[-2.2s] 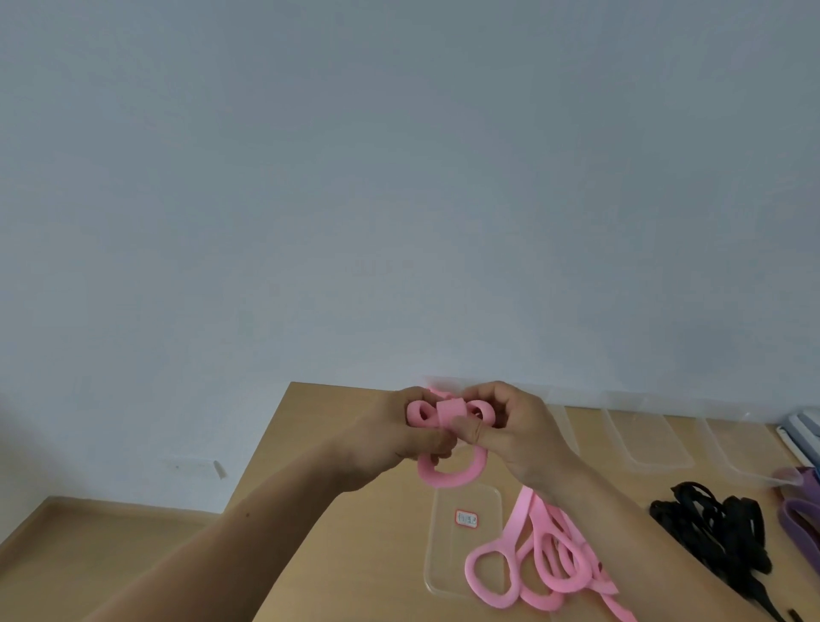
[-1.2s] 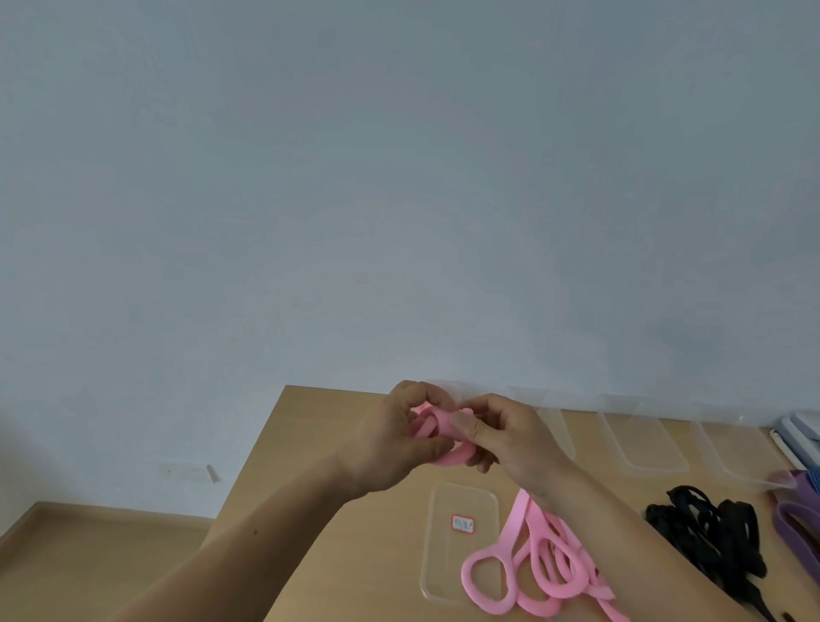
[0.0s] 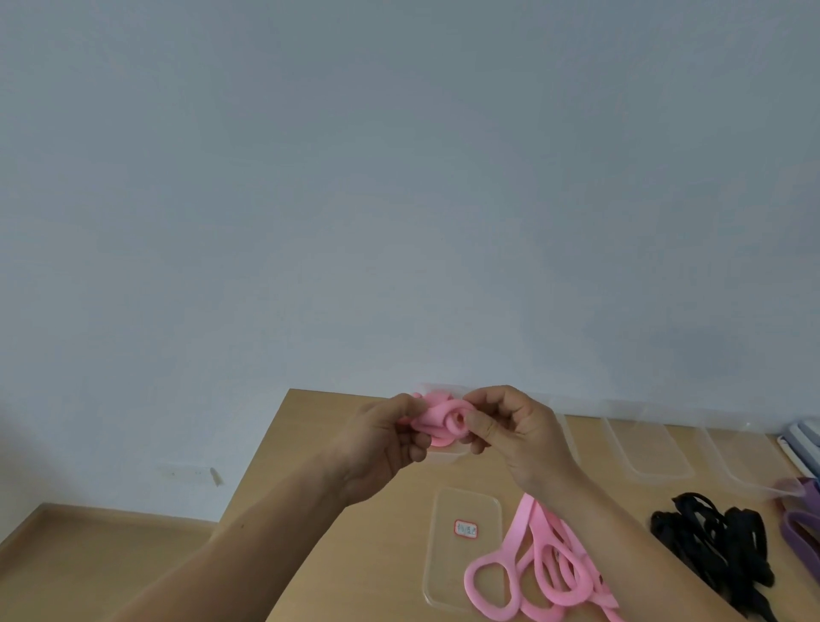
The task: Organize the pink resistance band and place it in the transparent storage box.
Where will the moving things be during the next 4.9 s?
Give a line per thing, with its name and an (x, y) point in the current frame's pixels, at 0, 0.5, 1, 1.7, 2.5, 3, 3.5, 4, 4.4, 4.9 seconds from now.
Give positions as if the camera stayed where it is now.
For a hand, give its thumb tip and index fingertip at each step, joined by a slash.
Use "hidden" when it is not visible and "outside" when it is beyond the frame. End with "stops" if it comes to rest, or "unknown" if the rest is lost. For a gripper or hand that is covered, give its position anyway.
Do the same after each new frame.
pink resistance band: (441, 419) (446, 421) (450, 427) (457, 429) (447, 422) (422, 417) (402, 415) (401, 456) (432, 452) (433, 443)
left hand: (424, 406)/(441, 414) (435, 412)/(431, 418) (444, 423)/(438, 412) (440, 427)/(424, 422) (427, 422)/(417, 416) (396, 412)/(394, 408) (365, 398)/(375, 409) (385, 439)/(385, 457) (419, 434)/(429, 454) (430, 413)/(438, 402)
right hand: (465, 417)/(463, 403) (471, 417)/(475, 419) (441, 441)/(442, 405) (455, 434)/(461, 402) (444, 424)/(447, 394) (421, 418)/(422, 388) (394, 418)/(395, 388) (376, 467)/(390, 441) (437, 460)/(444, 447) (443, 438)/(436, 421)

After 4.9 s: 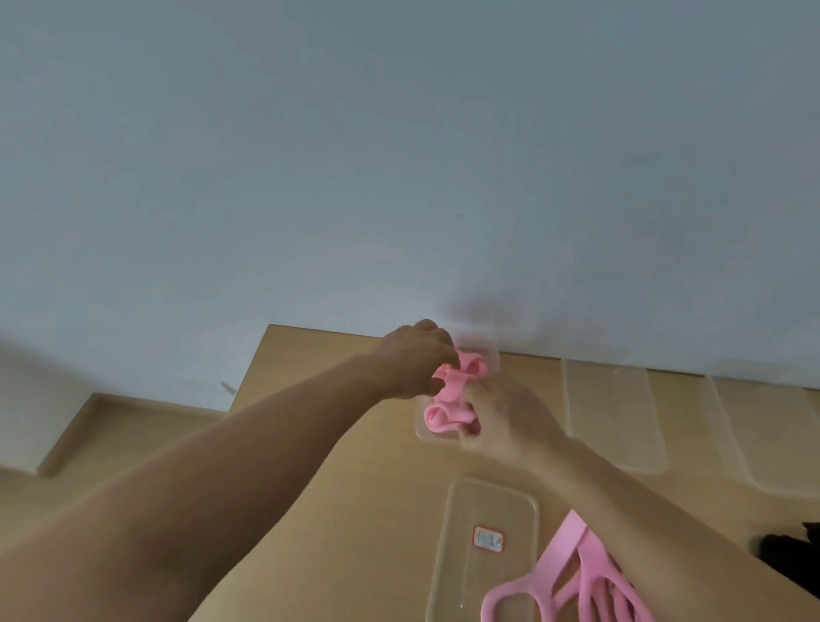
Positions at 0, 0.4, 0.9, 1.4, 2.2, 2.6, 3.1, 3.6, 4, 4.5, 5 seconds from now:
clear plastic lid with label: (483, 557) (483, 557) (483, 557) (483, 557) (483, 557) (483, 557) (481, 556) (453, 538) (437, 438) (452, 387) (459, 386)
left hand: (445, 381)/(458, 361) (449, 394)/(458, 372) (454, 379)/(461, 368) (450, 401)/(462, 362) (455, 388)/(464, 349) (451, 414)/(462, 377) (402, 514)/(420, 488) (402, 504)/(403, 483) (391, 429)/(399, 428) (409, 357)/(405, 375) (417, 361)/(418, 378)
right hand: (462, 425)/(453, 396) (448, 415)/(460, 409) (462, 450)/(453, 428) (445, 422)/(455, 406) (476, 405)/(475, 392) (508, 420)/(512, 418) (462, 561)/(513, 505) (469, 493)/(473, 478) (472, 443)/(480, 447) (484, 358)/(491, 369) (488, 354)/(500, 371)

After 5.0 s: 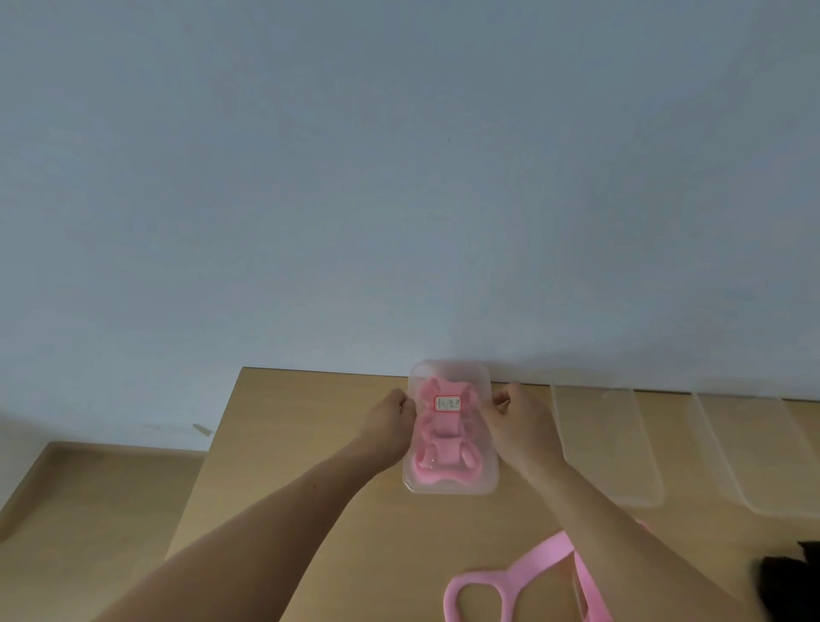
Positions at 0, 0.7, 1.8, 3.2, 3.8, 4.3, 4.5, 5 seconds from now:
clear plastic lid with label: (450, 425) (462, 428) (461, 426) (447, 438) (444, 444) (441, 450) stops
transparent storage box: (448, 432) (448, 432) (448, 432) (447, 442) (443, 450) (439, 456) stops
left hand: (404, 400)/(406, 419) (471, 419)/(454, 369) (473, 422)/(454, 373) (413, 370)/(411, 360) (403, 381)/(398, 404) (403, 386)/(401, 404) (402, 386)/(400, 398) (403, 399)/(406, 402)
right hand: (478, 390)/(491, 406) (476, 392)/(490, 422) (482, 384)/(490, 408) (481, 371)/(489, 379) (474, 387)/(485, 392) (470, 401)/(481, 396) (470, 402)/(480, 406) (464, 392)/(466, 403)

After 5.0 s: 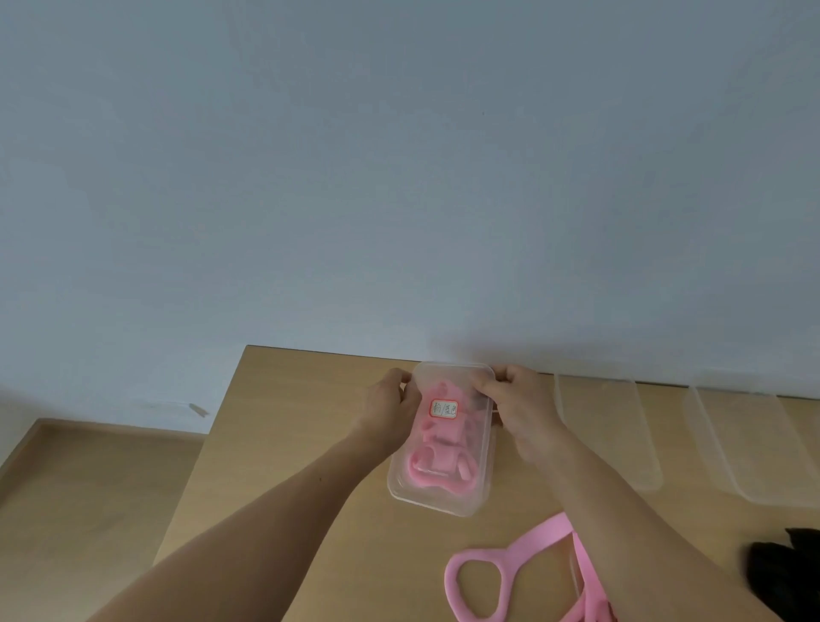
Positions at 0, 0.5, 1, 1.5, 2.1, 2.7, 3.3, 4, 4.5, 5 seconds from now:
clear plastic lid with label: (442, 433) (449, 432) (465, 435) (469, 430) (469, 413) (459, 406) (460, 401) (460, 408) stops
transparent storage box: (442, 441) (448, 438) (465, 442) (469, 437) (469, 421) (462, 414) (461, 411) (461, 418) stops
pink resistance band: (551, 531) (551, 531) (551, 531) (551, 531) (551, 531) (551, 531) (551, 531) (533, 585) outside outside
left hand: (409, 381)/(411, 385) (415, 381)/(417, 392) (471, 408)/(460, 369) (470, 400)/(457, 360) (465, 382)/(447, 351) (462, 410)/(444, 364) (480, 429)/(491, 405) (487, 568)/(482, 513) (747, 519)/(758, 579) outside
right hand: (471, 375)/(473, 387) (490, 378)/(497, 385) (488, 383)/(493, 383) (491, 391)/(493, 414) (494, 431)/(506, 456) (489, 455)/(495, 458) (536, 446)/(536, 446) (527, 576)/(518, 554) (814, 509)/(796, 511) outside

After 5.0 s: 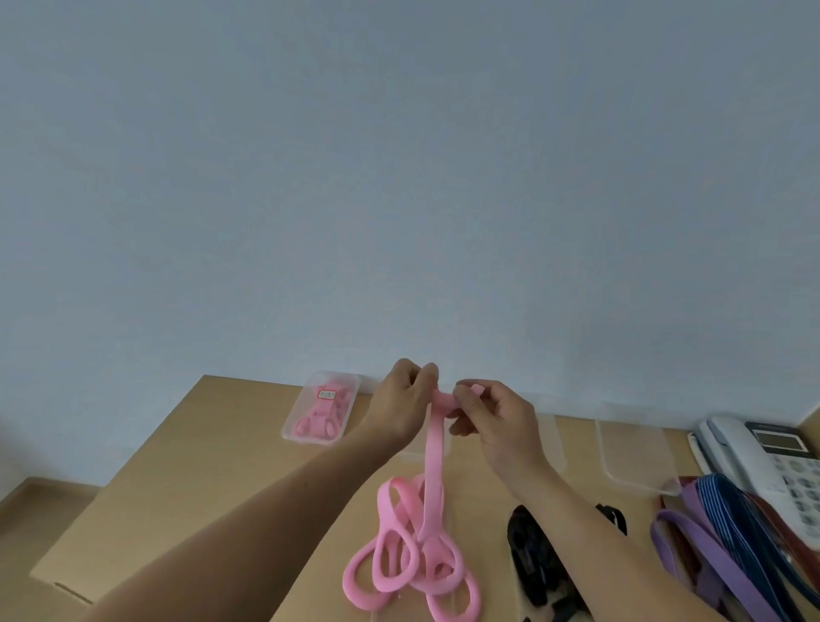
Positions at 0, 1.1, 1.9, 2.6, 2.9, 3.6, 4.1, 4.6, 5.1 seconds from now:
pink resistance band: (434, 455) (405, 444) (414, 427) (416, 435) (414, 435) (413, 416) (401, 433) (411, 423) (410, 413)
left hand: (432, 368)/(428, 391) (413, 395)/(412, 388) (416, 369)/(425, 396) (421, 397)/(417, 392) (420, 392)/(416, 388) (419, 397)/(411, 395) (412, 392)/(410, 388) (418, 399)/(412, 401) (411, 398)/(407, 381)
right hand: (459, 388)/(456, 390) (413, 395)/(415, 390) (429, 384)/(426, 375) (426, 387)/(426, 389) (423, 396)/(422, 386) (425, 384)/(426, 381) (415, 399)/(419, 388) (421, 387)/(420, 385) (414, 396)/(418, 378)

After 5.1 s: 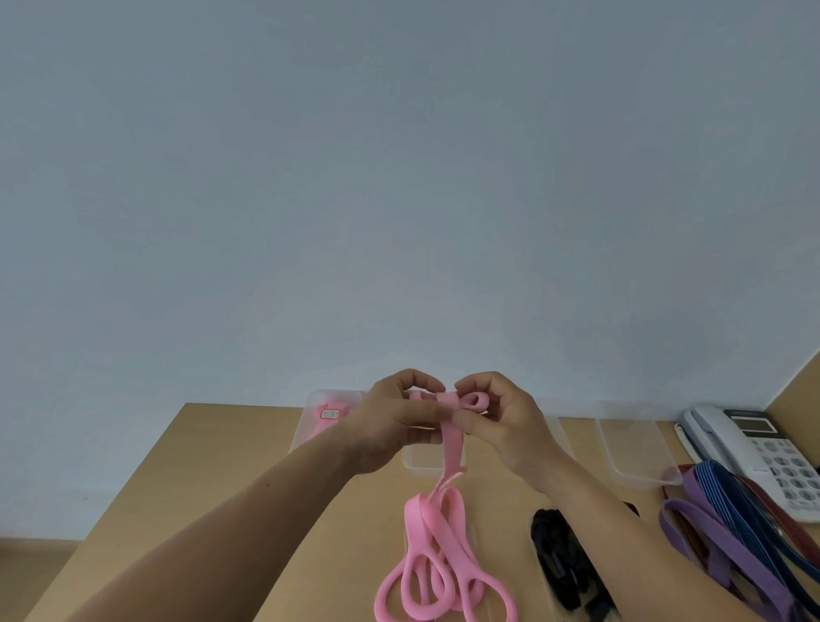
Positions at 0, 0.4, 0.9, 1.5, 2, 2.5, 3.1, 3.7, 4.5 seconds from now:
pink resistance band: (452, 430) (448, 436) (450, 437) (451, 439) (445, 432) (445, 430) (441, 430) (446, 421) (437, 413)
left hand: (454, 413)/(443, 397) (452, 421)/(450, 409) (457, 412)/(444, 403) (452, 430)/(446, 419) (449, 417)/(440, 400) (443, 420)/(452, 429) (442, 438)/(443, 406) (441, 409)/(441, 412) (423, 417)/(422, 410)
right hand: (453, 412)/(455, 393) (453, 406)/(456, 396) (453, 423)/(456, 400) (451, 409)/(454, 402) (445, 413)/(446, 399) (438, 407)/(448, 393) (441, 404)/(445, 406) (438, 428)/(447, 403) (434, 412)/(437, 395)

